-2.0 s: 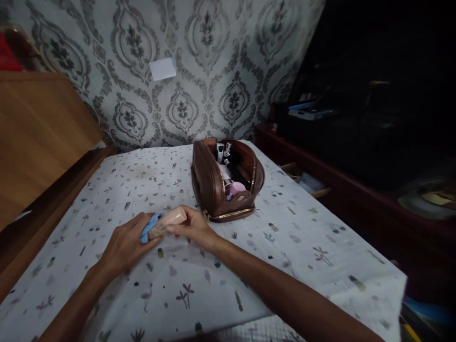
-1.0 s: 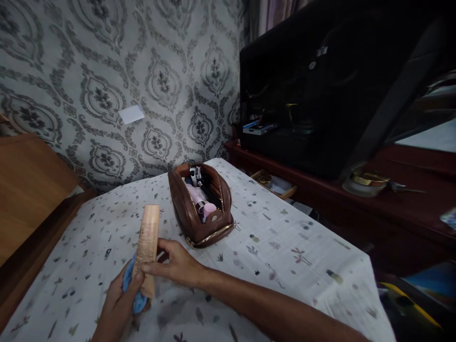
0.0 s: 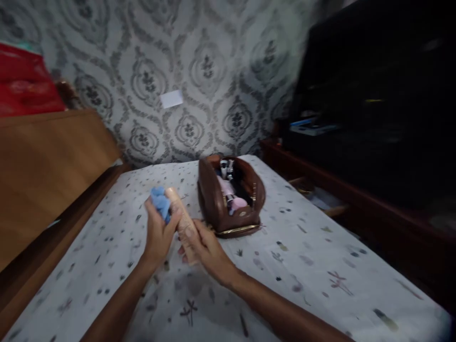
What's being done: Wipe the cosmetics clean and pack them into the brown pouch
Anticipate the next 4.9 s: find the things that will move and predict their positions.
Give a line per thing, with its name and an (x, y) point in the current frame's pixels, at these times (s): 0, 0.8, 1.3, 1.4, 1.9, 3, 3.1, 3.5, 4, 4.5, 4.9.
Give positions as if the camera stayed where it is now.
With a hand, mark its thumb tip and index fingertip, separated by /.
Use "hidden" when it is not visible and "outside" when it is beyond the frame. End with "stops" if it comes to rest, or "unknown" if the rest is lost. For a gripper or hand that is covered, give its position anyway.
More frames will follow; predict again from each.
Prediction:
beige cosmetic tube: (182, 224) (185, 242) (189, 243) (190, 244) (186, 244) (189, 237) (189, 237) (186, 240) (193, 218) (215, 194) (227, 178)
blue cloth: (161, 203) (148, 218) (151, 218) (152, 220) (159, 221) (164, 226) (164, 226) (165, 220) (193, 250) (210, 214) (214, 197)
left hand: (175, 207)/(161, 199) (161, 206)/(166, 215) (163, 209)/(165, 219) (163, 209)/(166, 219) (163, 209)/(167, 218) (163, 207)/(172, 213) (162, 207)/(172, 213) (161, 205)/(171, 208) (196, 225)/(198, 233) (217, 193)/(207, 217) (220, 190)/(216, 198)
right hand: (183, 228)/(181, 231) (183, 252)/(186, 244) unknown

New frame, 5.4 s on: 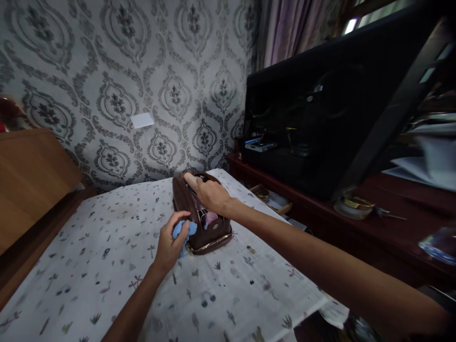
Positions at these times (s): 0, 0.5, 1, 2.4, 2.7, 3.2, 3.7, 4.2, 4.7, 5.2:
beige cosmetic tube: (192, 183) (193, 189) (190, 184) (203, 200) (203, 200) (203, 200) (203, 200) hidden hidden hidden
blue cloth: (184, 231) (183, 231) (181, 230) (132, 234) stops
brown leather pouch: (202, 216) (202, 216) (202, 216) (201, 224) (197, 227) (200, 224) (202, 215) stops
left hand: (187, 222)/(189, 216) (187, 222)/(189, 216) (186, 220)/(188, 216) (177, 173)/(178, 177) (186, 167)/(187, 174) (186, 164)/(180, 157) (191, 165)/(189, 162) (195, 185)/(196, 170) (210, 213)/(204, 192) (220, 219)/(210, 192)
right hand: (200, 190)/(192, 182) (199, 198)/(190, 183) (194, 193)/(191, 188) (192, 165)/(192, 174) (193, 168)/(189, 169) (194, 164)/(191, 168) (197, 168)/(194, 173) (206, 180)/(199, 174) (211, 183)/(204, 178) (211, 181)/(201, 181)

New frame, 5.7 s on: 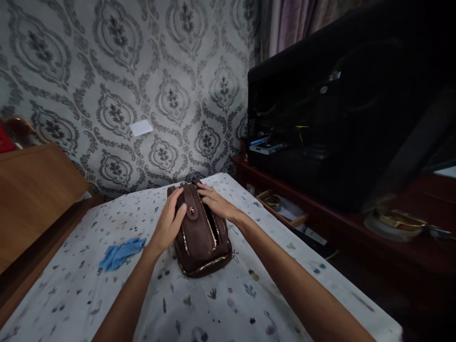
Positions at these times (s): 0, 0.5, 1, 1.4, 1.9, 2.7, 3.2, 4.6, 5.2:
brown leather pouch: (200, 229) (199, 227) (201, 226) (200, 227) (200, 226) (198, 225) (192, 224) stops
right hand: (199, 197)/(190, 193) (187, 192)/(181, 187) (192, 190)/(188, 174) (194, 193)/(186, 183) (191, 190)/(185, 185) (200, 201)/(191, 195) (190, 247)/(197, 210) stops

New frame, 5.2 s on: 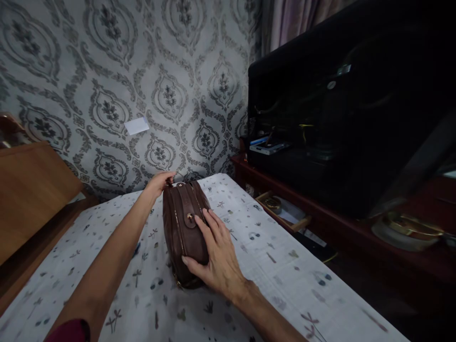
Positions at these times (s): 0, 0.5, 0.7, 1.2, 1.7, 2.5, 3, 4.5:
left hand: (176, 173)/(176, 174) (190, 171)/(189, 172) unknown
right hand: (186, 255)/(194, 218) (185, 256)/(194, 219) (186, 256)/(194, 219) (185, 256)/(194, 222) (185, 253)/(194, 221) (186, 254)/(194, 222) (185, 256)/(192, 223) (193, 255)/(189, 228)

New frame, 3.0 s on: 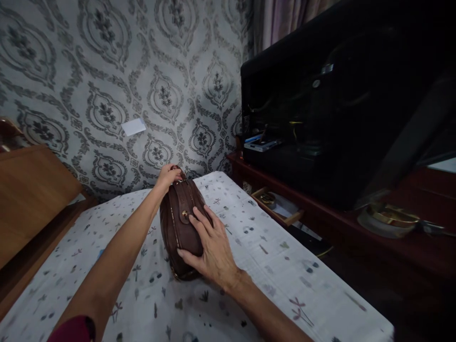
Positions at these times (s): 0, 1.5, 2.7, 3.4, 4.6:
left hand: (183, 166)/(183, 167) (167, 176)/(165, 182) (182, 171)/(178, 176) (182, 178)/(182, 179) (172, 184)/(165, 188)

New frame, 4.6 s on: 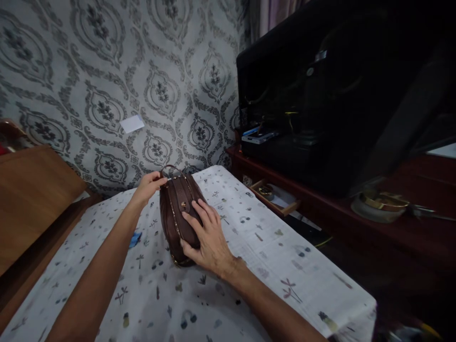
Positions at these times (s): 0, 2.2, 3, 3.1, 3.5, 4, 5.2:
left hand: (170, 178)/(163, 182) (167, 183)/(157, 190) (182, 174)/(181, 176) (181, 174)/(180, 176) (182, 180)/(184, 179) (180, 183)/(178, 179) (172, 189)/(168, 189)
right hand: (184, 238)/(182, 215) (183, 239)/(178, 219) (182, 241)/(182, 224) (184, 239)/(183, 223) (185, 238)/(182, 223) (183, 242)/(183, 222) (184, 243)/(189, 215)

